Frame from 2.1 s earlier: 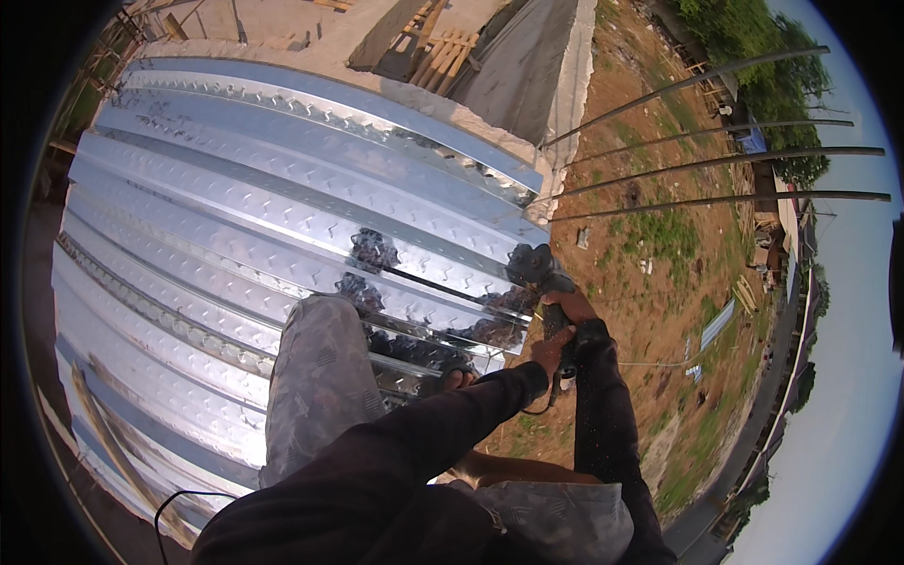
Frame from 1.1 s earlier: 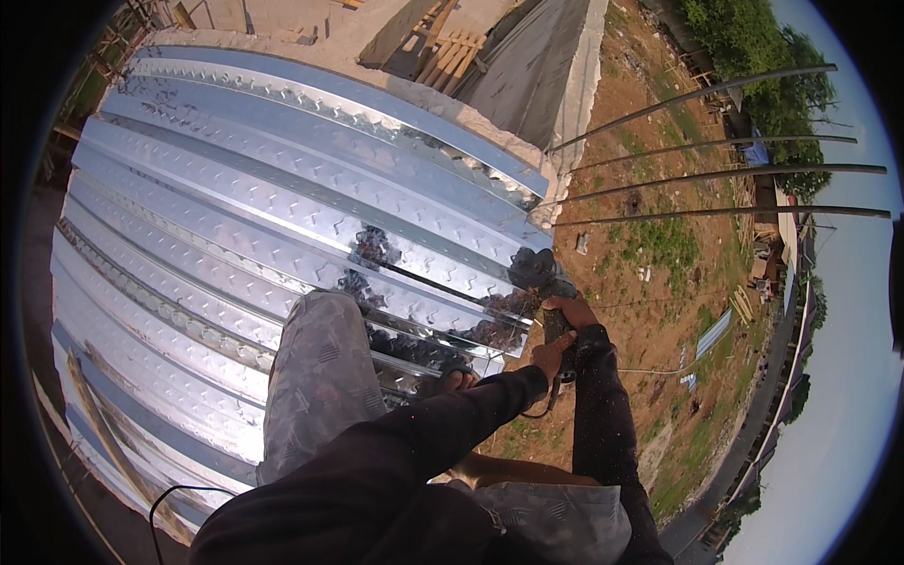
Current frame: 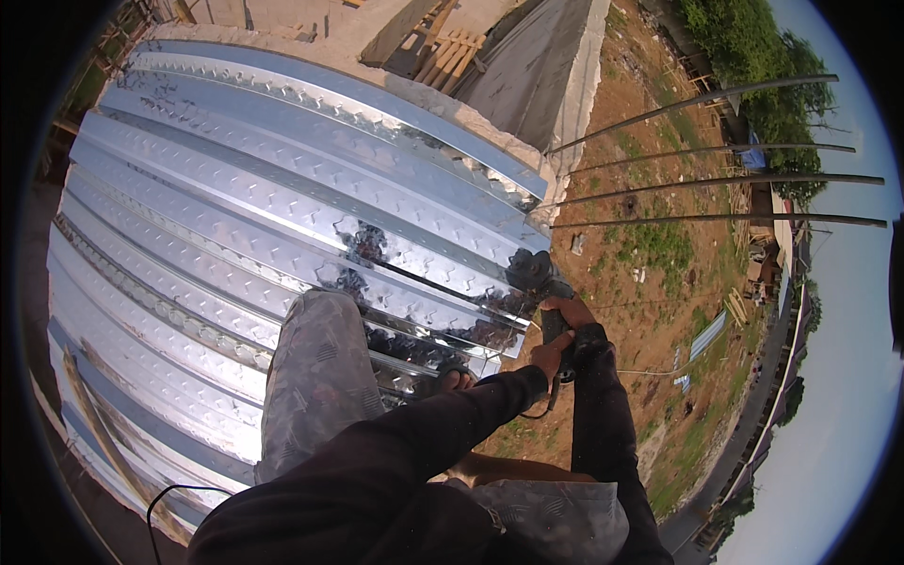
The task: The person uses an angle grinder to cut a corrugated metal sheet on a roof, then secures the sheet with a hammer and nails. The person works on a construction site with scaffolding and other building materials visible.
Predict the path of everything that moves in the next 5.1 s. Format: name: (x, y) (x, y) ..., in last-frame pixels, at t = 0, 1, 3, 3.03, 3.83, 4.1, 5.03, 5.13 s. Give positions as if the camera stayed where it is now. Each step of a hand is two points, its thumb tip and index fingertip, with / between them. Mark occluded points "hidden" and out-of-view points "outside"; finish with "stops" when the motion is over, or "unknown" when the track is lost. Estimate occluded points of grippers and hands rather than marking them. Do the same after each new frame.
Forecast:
angle grinder: (554, 308) (556, 300) (557, 282) (553, 280) (569, 294) (590, 337) (555, 319) (541, 304)
left hand: (573, 331)/(572, 350) (567, 330)/(565, 340) (572, 309)/(573, 318) (570, 308)/(571, 316) (579, 337)/(571, 344) (557, 407)/(546, 396) (516, 404)/(519, 378) (518, 390)/(518, 355)
right hand: (545, 305)/(560, 296) (547, 295)/(552, 283) (547, 277)/(555, 270) (545, 276)/(553, 268) (560, 291)/(566, 275) (588, 330)/(596, 320) (544, 323)/(583, 300) (530, 313)/(568, 284)

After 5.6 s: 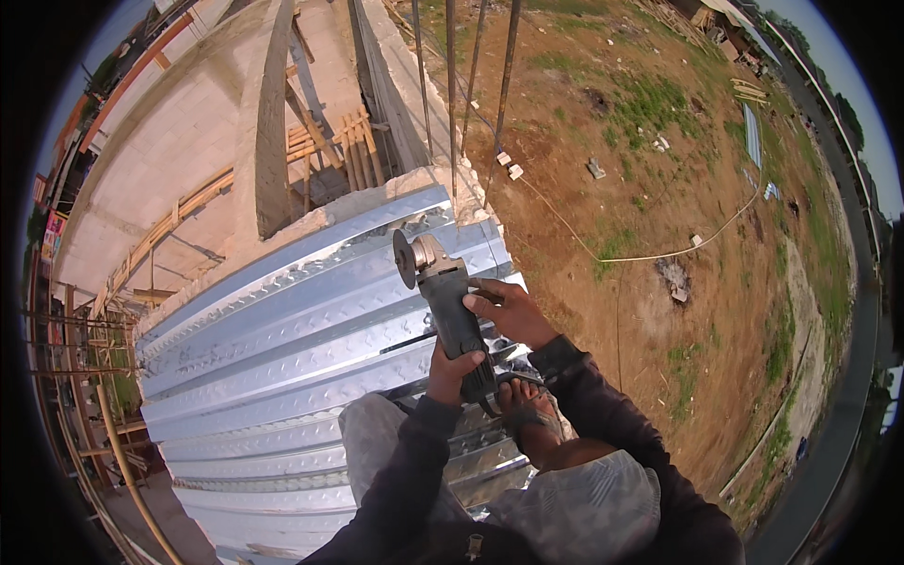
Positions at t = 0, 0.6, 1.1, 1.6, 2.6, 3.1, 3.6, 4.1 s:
angle grinder: (448, 304) (384, 297) stops
left hand: (478, 354)/(472, 331) (424, 330)/(406, 316) (419, 330)/(404, 316) (417, 329)/(407, 317) (417, 329)/(404, 317) (415, 326)/(403, 315) (412, 324)/(403, 315) (417, 318)/(405, 310)
right hand: (469, 299)/(471, 280) (513, 312)/(523, 313) (517, 313)/(525, 314) (525, 309)/(531, 314) (548, 366)/(552, 370) (546, 366)/(553, 370) (554, 393)/(563, 385) (569, 408)/(574, 408)

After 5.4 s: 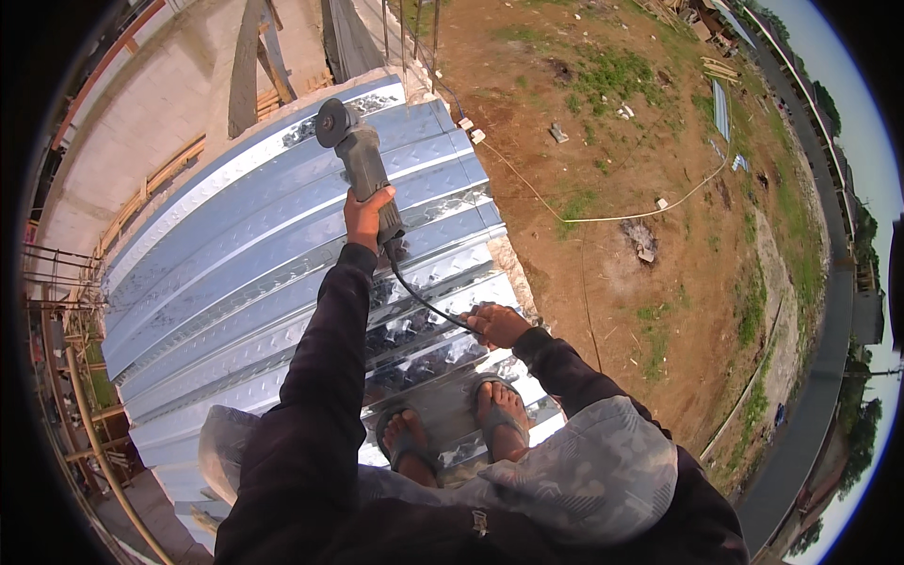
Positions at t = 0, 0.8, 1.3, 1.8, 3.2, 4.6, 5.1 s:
angle grinder: (362, 164) (566, 228) (579, 241) (592, 240) (585, 264) (536, 260) (532, 257)
left hand: (391, 190)/(378, 184) (576, 304)/(538, 243) (563, 330)/(552, 232) (515, 314)/(524, 289) (504, 248)/(502, 232) (409, 277)/(399, 263) (403, 271)/(398, 264)
right hand: (465, 318)/(472, 323) (571, 221)/(558, 212) (600, 205)/(572, 197) (587, 215)/(592, 203) (574, 252)/(589, 231) (520, 263)/(530, 223) (518, 263)/(531, 225)

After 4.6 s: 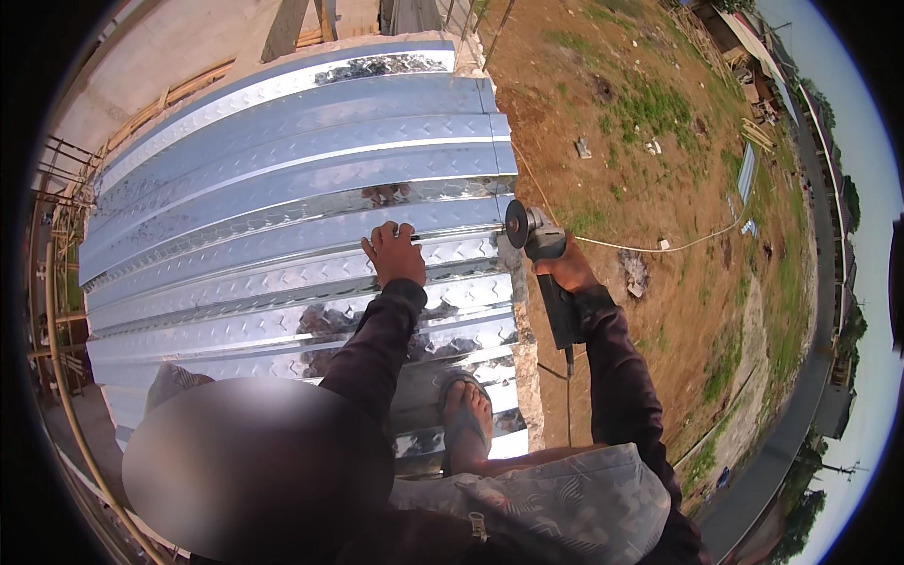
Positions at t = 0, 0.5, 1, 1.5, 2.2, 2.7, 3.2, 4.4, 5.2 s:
angle grinder: (551, 268) (546, 264) (546, 255) (558, 252) (574, 234) (535, 200) (292, 205) (272, 261) (301, 225)
narrow metal offcut strip: (504, 153) (504, 153) (504, 153) (504, 153) (504, 153) (504, 153) (495, 174) (516, 110) hidden
left hand: (417, 249)/(411, 232) (412, 242)/(409, 232) (416, 242)/(412, 234) (426, 244)/(421, 232) (535, 293)/(542, 302) (540, 258)/(529, 244) (309, 268)/(298, 240) (299, 303)/(290, 292) (329, 278)/(308, 262)
right hand: (535, 267)/(554, 230) (532, 267)/(554, 232) (528, 258)/(550, 225) (546, 246)/(563, 224) (567, 223)/(593, 211) (523, 184)/(555, 171) (495, 224)/(511, 228) (555, 117)/(554, 108) (599, 232)/(604, 223)

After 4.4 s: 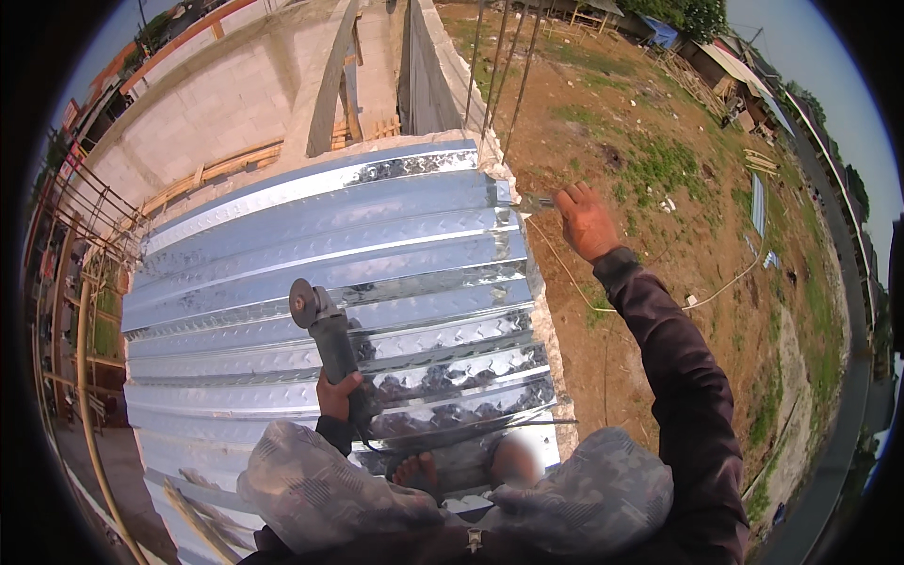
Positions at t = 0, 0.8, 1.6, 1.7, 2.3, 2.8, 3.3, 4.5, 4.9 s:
angle grinder: (331, 339) (357, 309) (497, 333) (509, 329) (447, 315) (334, 374) (335, 399) stops
long wooden plank: (202, 528) (202, 528) (202, 528) (202, 528) (202, 528) (202, 528) (202, 528) (201, 479) (219, 429)
left hand: (356, 376)/(346, 367) (383, 356)/(362, 342) (400, 385)/(386, 362) (387, 406)/(372, 382) outside (363, 525)/(316, 526) (362, 544)/(316, 537) (268, 524)/(240, 509) (233, 405)/(219, 385)
right hand: (565, 205)/(563, 197) (619, 299)/(623, 291) (491, 363)/(487, 357) (504, 368)/(503, 359) (469, 337)/(461, 307) (359, 390)/(353, 372) (362, 409)/(336, 375) (359, 408)/(345, 373) (361, 411)/(344, 377)

